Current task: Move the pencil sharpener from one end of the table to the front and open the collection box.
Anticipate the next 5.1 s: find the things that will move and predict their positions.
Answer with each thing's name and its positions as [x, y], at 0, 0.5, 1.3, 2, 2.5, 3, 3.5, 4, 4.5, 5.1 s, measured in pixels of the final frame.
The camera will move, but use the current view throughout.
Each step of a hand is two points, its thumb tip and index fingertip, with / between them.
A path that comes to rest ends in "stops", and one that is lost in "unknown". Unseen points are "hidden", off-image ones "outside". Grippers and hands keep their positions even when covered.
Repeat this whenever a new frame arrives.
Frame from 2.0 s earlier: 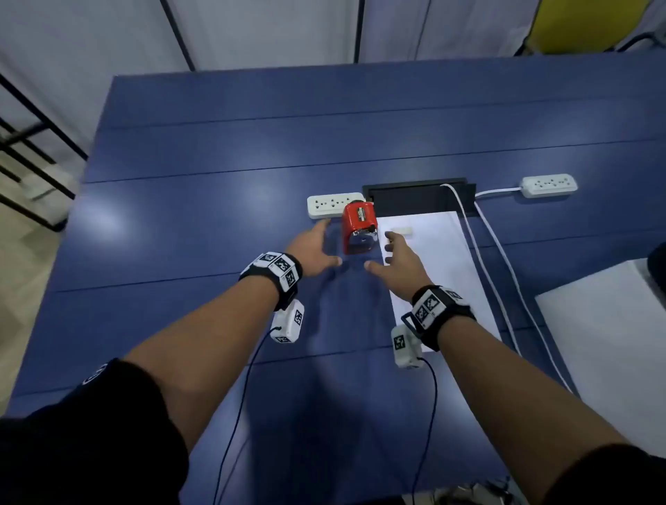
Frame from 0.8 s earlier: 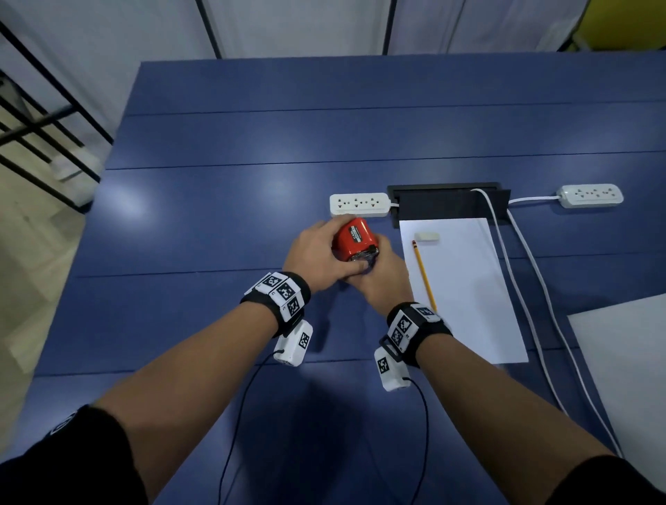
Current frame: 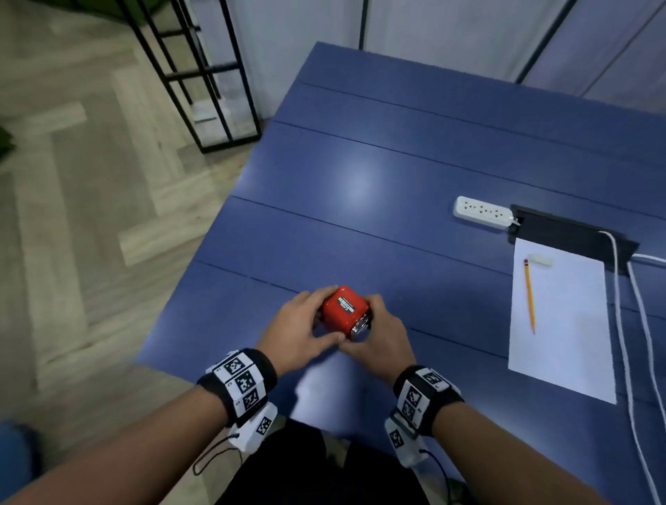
red pencil sharpener: [347, 312] [341, 342] [339, 335] [341, 333] [343, 341] stops
clear plastic collection box: hidden hidden hidden [346, 365] [355, 369] [354, 370] [353, 375] [353, 373] [355, 379] [353, 379]
left hand: [344, 338]/[338, 287] [331, 368]/[329, 314] [331, 379]/[334, 318] [329, 381]/[332, 320] [328, 389]/[352, 325] [322, 379]/[351, 334] [322, 380]/[351, 337] [332, 389]/[355, 347] stops
right hand: [335, 342]/[355, 309] [328, 371]/[347, 340] [344, 370]/[357, 342] [326, 381]/[351, 344] [334, 384]/[354, 355] [335, 383]/[359, 358] [337, 389]/[362, 373] [332, 385]/[354, 363] [337, 391]/[364, 372] [336, 394]/[366, 368]

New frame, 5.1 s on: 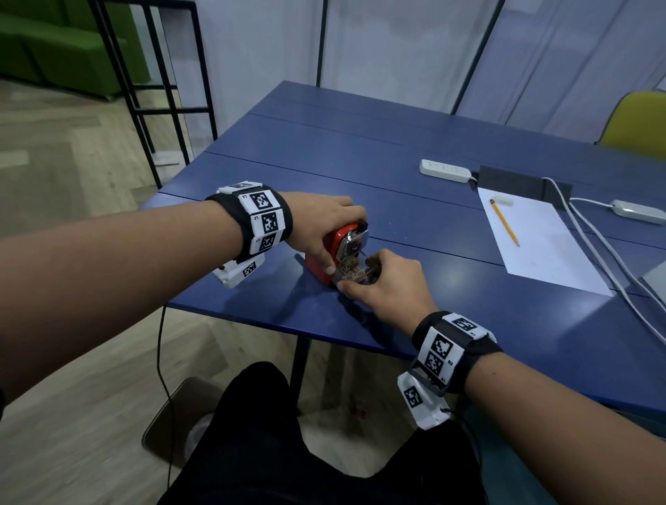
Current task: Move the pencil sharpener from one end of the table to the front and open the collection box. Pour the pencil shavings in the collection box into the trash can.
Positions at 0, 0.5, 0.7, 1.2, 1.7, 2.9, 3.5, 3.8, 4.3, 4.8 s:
red pencil sharpener: [338, 250] [333, 241] [332, 237] [337, 227] [335, 231] [335, 231] [335, 231] [335, 231] hidden hidden
clear plastic collection box: [356, 273] [358, 277] [354, 278] [348, 288] [302, 301] [163, 350] [171, 379] [175, 387] [179, 397] [192, 401]
left hand: [332, 274]/[356, 228] [327, 265]/[350, 220] [328, 261]/[348, 216] [353, 245]/[357, 176] [287, 327]/[296, 255] [151, 384]/[151, 326] [133, 396]/[152, 352] [85, 375]/[111, 355] [129, 365]/[127, 358] [140, 426]/[136, 429]
right hand: [340, 282]/[369, 264] [352, 291]/[380, 273] [350, 293]/[377, 275] [344, 302]/[369, 279] [302, 322]/[322, 284] [186, 334]/[181, 349] [184, 369]/[186, 376] [185, 378]/[190, 380] [185, 390]/[192, 390] [200, 399]/[208, 396]

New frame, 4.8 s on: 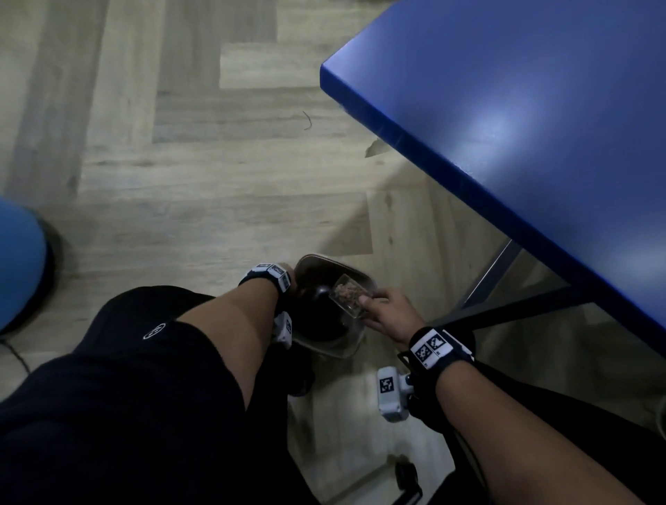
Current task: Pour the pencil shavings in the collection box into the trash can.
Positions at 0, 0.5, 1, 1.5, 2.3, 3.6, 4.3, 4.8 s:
clear plastic collection box: [351, 296] [369, 276] [372, 274] [370, 276] [364, 278] [361, 279] [374, 274] [416, 268]
small gray trash can: [329, 306] [351, 282] [351, 281] [353, 282] [356, 281] [355, 282] [358, 283] [389, 311]
left hand: [293, 289]/[287, 287] [319, 264]/[313, 265] [326, 258]/[320, 254] [328, 264]/[322, 255] [332, 268]/[323, 255] [329, 262]/[319, 258] [329, 258]/[319, 248] [419, 282]/[400, 242]
right hand: [362, 301]/[368, 298] [370, 290]/[384, 278] [372, 296]/[382, 278] [373, 296]/[381, 279] [371, 295]/[377, 280] [369, 302]/[375, 282] [375, 290]/[387, 274] [435, 269]/[424, 277]

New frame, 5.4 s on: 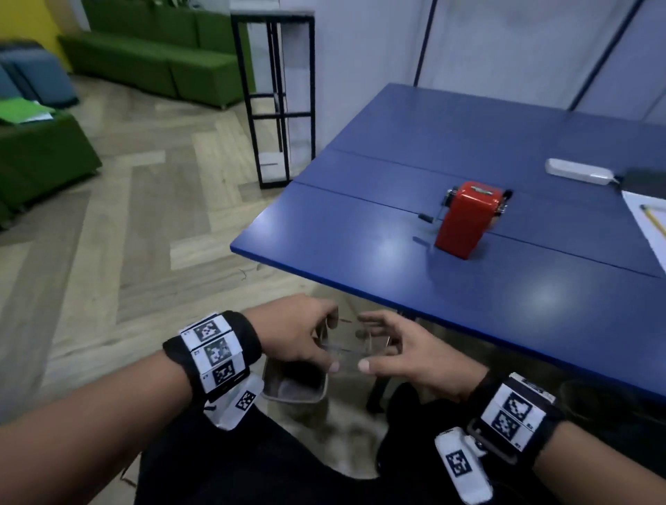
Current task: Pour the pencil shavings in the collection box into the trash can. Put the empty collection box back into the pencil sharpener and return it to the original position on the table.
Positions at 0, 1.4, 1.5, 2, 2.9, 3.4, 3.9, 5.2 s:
red pencil sharpener: [469, 219] [458, 225] [456, 230] [452, 248] [452, 247] [453, 246] [454, 243] [451, 236]
clear plastic collection box: [350, 342] [513, 276] [513, 278] [501, 279] [491, 275] [488, 275] [487, 271] [479, 272]
left hand: [338, 371]/[331, 329] [465, 241]/[484, 201] [462, 242]/[485, 204] [457, 261]/[485, 223] [454, 262]/[484, 225] [453, 261]/[483, 225] [458, 265]/[484, 196] [464, 276]/[456, 224]
right hand: [357, 366]/[357, 320] [517, 293]/[532, 267] [516, 293]/[532, 266] [507, 293]/[520, 267] [488, 276]/[504, 250] [482, 275]/[499, 253] [475, 284]/[497, 248] [481, 278]/[498, 259]

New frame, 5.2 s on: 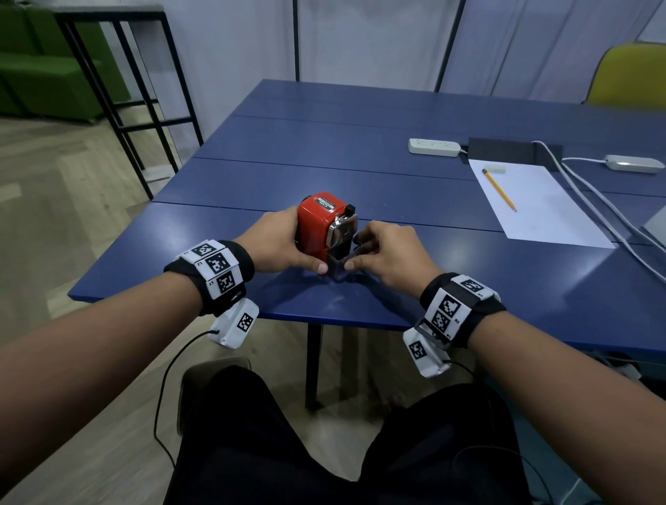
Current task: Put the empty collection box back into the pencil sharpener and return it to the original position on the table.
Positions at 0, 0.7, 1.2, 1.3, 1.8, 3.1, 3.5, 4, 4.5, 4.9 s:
red pencil sharpener: [325, 229] [326, 230] [326, 228] [326, 228] [328, 229] [329, 225] [368, 213] [444, 186] [466, 145] [464, 145]
clear plastic collection box: [344, 262] [343, 262] [341, 260] [341, 260] [343, 260] hidden hidden hidden [457, 171] [457, 171]
left hand: [328, 270]/[317, 219] [331, 270]/[318, 221] [330, 270]/[318, 220] [330, 270]/[319, 219] [332, 270]/[319, 219] [350, 240]/[308, 212] [385, 229]/[349, 195] [455, 203]/[429, 167] [443, 163]/[446, 127] [426, 166]/[445, 144]
right hand: [347, 268]/[358, 246] [356, 257]/[358, 247] [352, 254]/[358, 248] [351, 254]/[359, 249] [350, 254]/[362, 252] [318, 259]/[343, 229] [352, 243]/[383, 221] [424, 210]/[460, 197] [447, 156]/[481, 150] [448, 153]/[480, 145]

